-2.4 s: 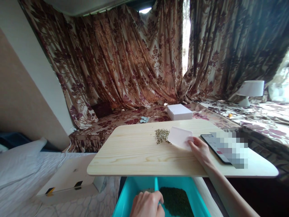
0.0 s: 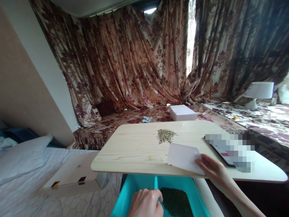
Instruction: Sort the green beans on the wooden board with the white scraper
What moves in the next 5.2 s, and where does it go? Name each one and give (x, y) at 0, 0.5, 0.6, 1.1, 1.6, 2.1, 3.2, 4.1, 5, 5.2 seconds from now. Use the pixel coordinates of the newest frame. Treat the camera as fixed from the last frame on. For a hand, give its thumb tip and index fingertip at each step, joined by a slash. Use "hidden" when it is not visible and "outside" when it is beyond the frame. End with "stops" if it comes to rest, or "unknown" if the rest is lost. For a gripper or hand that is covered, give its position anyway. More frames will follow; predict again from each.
white plastic scraper: (185, 158) (181, 152) (179, 154) (191, 143) (187, 140) (186, 142) (187, 141) (184, 144) (177, 152) (177, 165)
teal divided plastic bin: (157, 198) (151, 197) (150, 197) (159, 201) (159, 202) (159, 202) (159, 201) (159, 202) (156, 202) (155, 202)
left hand: (155, 203)/(161, 200) (147, 203)/(154, 199) (147, 202)/(153, 198) (156, 207)/(163, 204) (157, 206)/(164, 204) (157, 206)/(163, 204) (157, 206)/(164, 204) (157, 206)/(163, 204) (153, 203)/(160, 202) (153, 204)/(159, 203)
right hand: (195, 161)/(195, 162) (189, 153)/(190, 154) (187, 156)/(188, 158) (199, 146)/(199, 145) (194, 143)/(194, 142) (194, 144)/(194, 144) (196, 145)/(195, 144) (193, 146)/(192, 144) (185, 152)/(186, 155) (187, 161)/(186, 163)

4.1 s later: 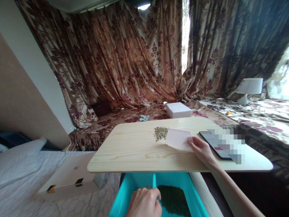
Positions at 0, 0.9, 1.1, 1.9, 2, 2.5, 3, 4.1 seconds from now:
white plastic scraper: (179, 140) (172, 148) (172, 161) (178, 138) (178, 139) (174, 139) (172, 151) (181, 135)
left hand: (153, 200)/(160, 199) (150, 199)/(156, 197) (149, 199)/(156, 198) (158, 202)/(164, 200) (159, 202)/(164, 201) (150, 200)/(157, 198) stops
right hand: (187, 141)/(186, 139) (180, 147)/(181, 150) (181, 156)/(180, 158) (185, 140)/(186, 140) (185, 140)/(185, 140) (181, 139)/(183, 141) (180, 150)/(181, 153) (188, 137)/(187, 136)

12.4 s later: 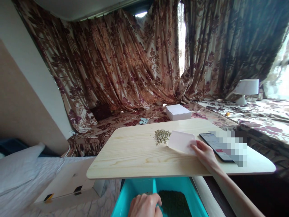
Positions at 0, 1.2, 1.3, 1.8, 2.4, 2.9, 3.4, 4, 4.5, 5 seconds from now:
white plastic scraper: (182, 143) (175, 140) (176, 140) (182, 151) (174, 143) (179, 166) (180, 138) (181, 139) (180, 138) (176, 140)
right hand: (191, 144)/(190, 142) (181, 141)/(182, 141) (184, 142)/(184, 141) (191, 155)/(191, 152) (180, 144)/(182, 146) (189, 163)/(189, 164) (187, 141)/(187, 139) (187, 141)/(187, 139) (187, 141)/(188, 139) (183, 143)/(184, 141)

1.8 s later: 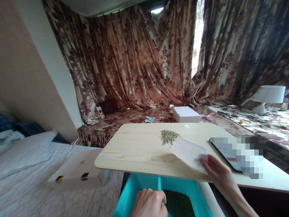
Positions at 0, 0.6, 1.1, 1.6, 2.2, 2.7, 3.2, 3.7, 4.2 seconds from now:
white plastic scraper: (191, 154) (182, 145) (187, 169) (189, 141) (190, 142) (189, 141) (185, 143) (187, 144) (186, 146)
right hand: (201, 160)/(200, 157) (189, 147)/(190, 149) (198, 168)/(198, 169) (196, 145)/(196, 143) (197, 145)/(197, 143) (197, 145)/(197, 144) (192, 146)/(193, 144) (196, 147)/(195, 144) (196, 148)/(194, 145)

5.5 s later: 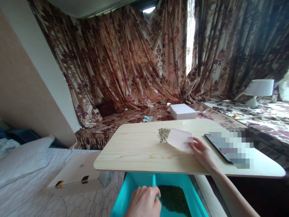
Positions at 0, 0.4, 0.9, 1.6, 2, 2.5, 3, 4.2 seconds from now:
white plastic scraper: (180, 140) (179, 140) (175, 143) (188, 141) (182, 138) (181, 140) stops
right hand: (189, 142)/(188, 138) (187, 142)/(187, 138) (184, 144)/(183, 142) (197, 144)/(197, 140) (190, 141)/(189, 137) (189, 142)/(188, 138) stops

